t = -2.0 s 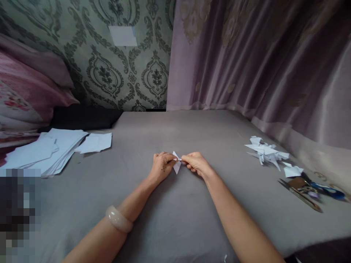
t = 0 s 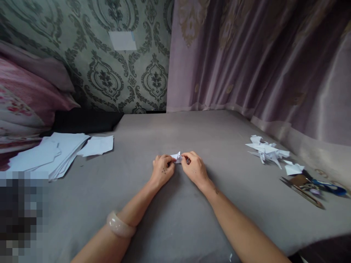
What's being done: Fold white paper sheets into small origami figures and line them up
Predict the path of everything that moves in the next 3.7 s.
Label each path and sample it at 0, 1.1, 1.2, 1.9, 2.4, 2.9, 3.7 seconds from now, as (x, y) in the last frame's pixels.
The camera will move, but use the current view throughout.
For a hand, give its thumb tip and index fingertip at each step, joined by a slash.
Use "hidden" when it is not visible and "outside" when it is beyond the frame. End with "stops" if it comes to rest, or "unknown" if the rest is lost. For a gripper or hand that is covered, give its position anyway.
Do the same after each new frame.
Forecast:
small white origami figure: (178, 158) (177, 156) (177, 156) (177, 158) (176, 156) (176, 156) (202, 123)
left hand: (172, 163)/(177, 162) (173, 160)/(180, 158) (174, 160)/(180, 158) (169, 161)/(174, 159) (169, 164)/(177, 161) (163, 158)/(168, 155) (164, 156)/(169, 156)
right hand: (184, 158)/(180, 157) (180, 156)/(178, 157) (180, 156)/(178, 157) (184, 160)/(180, 159) (177, 162)/(178, 162) (181, 156)/(181, 158) (202, 125)/(206, 124)

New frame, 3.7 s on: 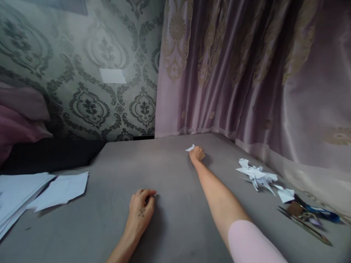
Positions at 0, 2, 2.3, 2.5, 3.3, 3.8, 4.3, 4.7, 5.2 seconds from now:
square white paper sheet: (63, 188) (63, 188) (63, 188) (63, 188) (67, 186) (61, 190) (160, 205) (158, 209) (162, 215)
right hand: (191, 150)/(195, 149) (179, 208)/(175, 203) (179, 209)/(175, 204) (180, 208)/(175, 203) (177, 205)/(174, 201) (177, 205)/(174, 201) (180, 199)/(177, 191) (178, 210)/(171, 194) (179, 213)/(168, 213)

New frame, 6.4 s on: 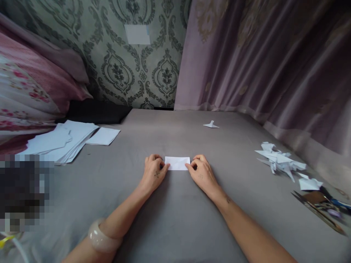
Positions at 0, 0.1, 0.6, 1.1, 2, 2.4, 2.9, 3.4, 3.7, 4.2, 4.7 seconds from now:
square white paper sheet: (177, 164) (177, 164) (177, 164) (180, 165) (188, 158) (177, 163) (178, 168) (177, 164) (175, 164) stops
left hand: (168, 164)/(165, 168) (167, 164)/(164, 166) (177, 173)/(181, 163) (170, 170)/(171, 163) (175, 158)/(178, 160) (176, 160)/(177, 162) (167, 173)/(174, 168) (173, 167)/(172, 170) (173, 166)/(171, 170) (172, 167)/(170, 171) (174, 169)/(176, 169)
right hand: (188, 164)/(191, 169) (188, 164)/(191, 169) (189, 171)/(176, 161) (194, 168)/(187, 162) (198, 163)/(193, 153) (189, 169)/(180, 162) (188, 173)/(180, 172) (183, 166)/(182, 169) (182, 165)/(184, 170) (181, 166)/(185, 170) (181, 166)/(173, 159)

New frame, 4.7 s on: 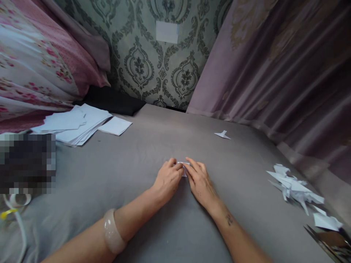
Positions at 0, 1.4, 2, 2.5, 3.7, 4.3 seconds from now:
left hand: (181, 174)/(183, 174) (181, 174)/(181, 175) (181, 173)/(178, 177) (178, 169)/(176, 173) (171, 171)/(176, 171) (171, 166)/(176, 170)
right hand: (189, 172)/(182, 163) (192, 174)/(187, 167) (190, 176)/(186, 174) (190, 171)/(189, 173) (189, 171)/(185, 167) (188, 176)/(177, 170)

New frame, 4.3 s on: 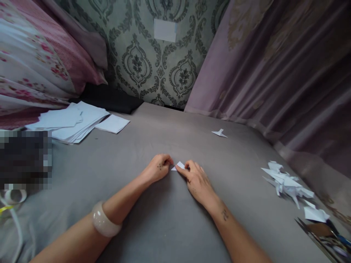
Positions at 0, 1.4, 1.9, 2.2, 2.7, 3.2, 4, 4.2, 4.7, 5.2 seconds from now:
square white paper sheet: (179, 167) (187, 165) (193, 173) (191, 173) (187, 171) (184, 173) (190, 172) (187, 172) (186, 166) (188, 168)
left hand: (169, 164)/(174, 167) (179, 166)/(181, 167) (186, 169)/(187, 168) (191, 173)/(187, 163) (186, 164)/(184, 162) (184, 164)/(184, 163) (185, 170)/(188, 170) (186, 166)/(184, 171) (186, 167)/(186, 162) (187, 168)/(188, 162)
right hand: (186, 173)/(174, 167) (199, 168)/(196, 166) (193, 171)/(190, 171) (192, 170)/(191, 169) (193, 171)/(193, 163) (191, 172)/(191, 169) (195, 169)/(191, 166) (192, 173)/(191, 164) (196, 168)/(193, 165) (198, 168)/(193, 165)

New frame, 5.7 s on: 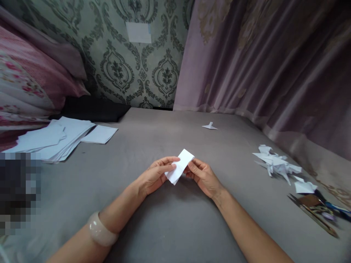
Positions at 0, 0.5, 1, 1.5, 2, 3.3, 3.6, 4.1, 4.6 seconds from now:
square white paper sheet: (180, 166) (180, 165) (183, 165) (177, 162) (178, 162) (179, 160) stops
left hand: (177, 166)/(179, 160) (177, 165)/(178, 159) (187, 177)/(181, 160) (173, 158)/(168, 155) (173, 169)/(175, 159) (178, 166)/(178, 168) (178, 167)/(177, 168) (177, 167)/(178, 163) (171, 166)/(174, 163)
right hand: (189, 163)/(184, 163) (190, 163)/(184, 163) (181, 171)/(180, 165) (189, 161)/(190, 156) (182, 168)/(181, 161) (190, 169)/(188, 172) (190, 169)/(189, 173) (192, 172)/(183, 172) (193, 176)/(180, 170)

